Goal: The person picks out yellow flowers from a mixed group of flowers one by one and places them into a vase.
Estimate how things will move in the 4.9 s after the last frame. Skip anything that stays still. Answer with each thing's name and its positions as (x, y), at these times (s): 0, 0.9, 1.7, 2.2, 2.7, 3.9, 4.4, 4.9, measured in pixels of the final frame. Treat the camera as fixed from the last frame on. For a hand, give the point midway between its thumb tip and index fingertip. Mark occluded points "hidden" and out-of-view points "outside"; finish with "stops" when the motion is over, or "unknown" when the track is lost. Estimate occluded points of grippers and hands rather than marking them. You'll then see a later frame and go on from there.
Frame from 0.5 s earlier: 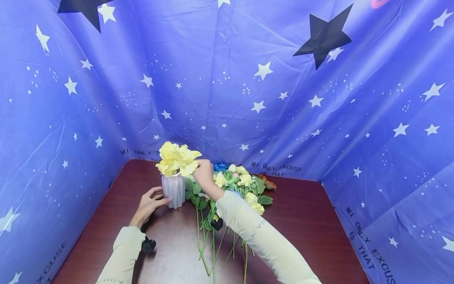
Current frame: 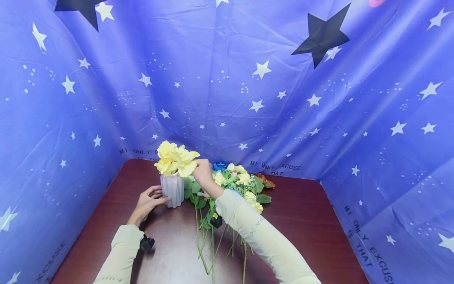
yellow rose sprig with two blooms: hidden (214, 178) (214, 178) (214, 178) (214, 178) (214, 179) (215, 174) (219, 166)
right hand: (194, 170) (203, 170) (226, 177) (229, 190) (229, 197) (234, 195) (234, 195) (230, 191)

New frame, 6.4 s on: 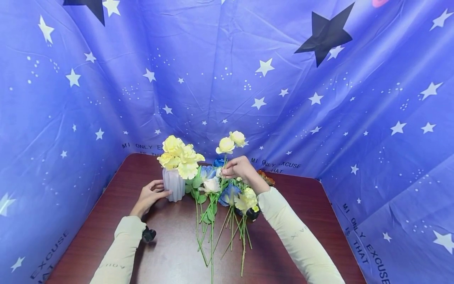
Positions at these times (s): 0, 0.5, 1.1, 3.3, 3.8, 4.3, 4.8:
yellow rose sprig with two blooms: (231, 144) (227, 140) (212, 142) (190, 144) (190, 144) (186, 142) (187, 136)
right hand: (228, 171) (220, 168) (200, 163) (187, 157) (185, 156) (186, 150) (186, 146)

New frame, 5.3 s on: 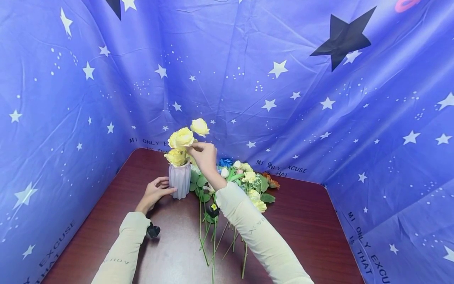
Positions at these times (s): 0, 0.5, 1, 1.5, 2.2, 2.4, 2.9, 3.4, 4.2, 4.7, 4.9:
yellow rose sprig with two blooms: (191, 135) (186, 140) (184, 148) (188, 150) (193, 151) (195, 154) (195, 158) stops
right hand: (193, 146) (191, 152) (191, 154) (195, 153) (201, 155) (202, 156) (204, 165) (205, 166) (228, 160) (246, 177) (251, 190)

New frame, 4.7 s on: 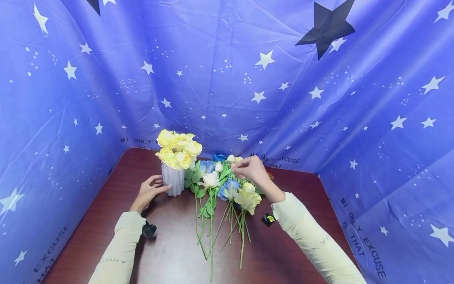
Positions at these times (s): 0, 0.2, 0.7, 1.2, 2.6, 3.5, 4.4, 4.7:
large ruffled yellow flower: (247, 198) (247, 198) (247, 198) (247, 198) (249, 196) (251, 193) (246, 186) (247, 181)
right hand: (238, 171) (244, 183) (248, 209) (245, 222) (244, 225) (245, 221) (245, 213) (245, 208)

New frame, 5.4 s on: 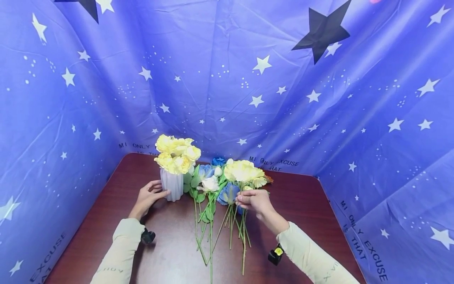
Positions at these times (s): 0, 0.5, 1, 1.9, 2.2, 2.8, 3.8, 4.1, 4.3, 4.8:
large ruffled yellow flower: (243, 174) (245, 168) (243, 161) (212, 141) (197, 143) hidden (173, 142) stops
right hand: (244, 197) (244, 191) (242, 183) (213, 167) (205, 169) unknown

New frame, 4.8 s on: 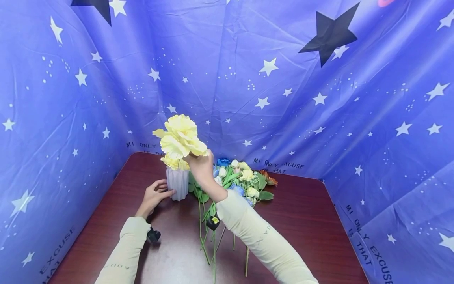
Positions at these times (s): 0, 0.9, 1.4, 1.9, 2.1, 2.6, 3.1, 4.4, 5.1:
large ruffled yellow flower: (180, 140) (176, 149) (185, 143) (185, 140) (183, 140) (178, 146) (175, 147) (176, 150) (178, 153)
right hand: (188, 148) (183, 158) (191, 159) (186, 153) (185, 155) (187, 158) (192, 165) (191, 164) (187, 160)

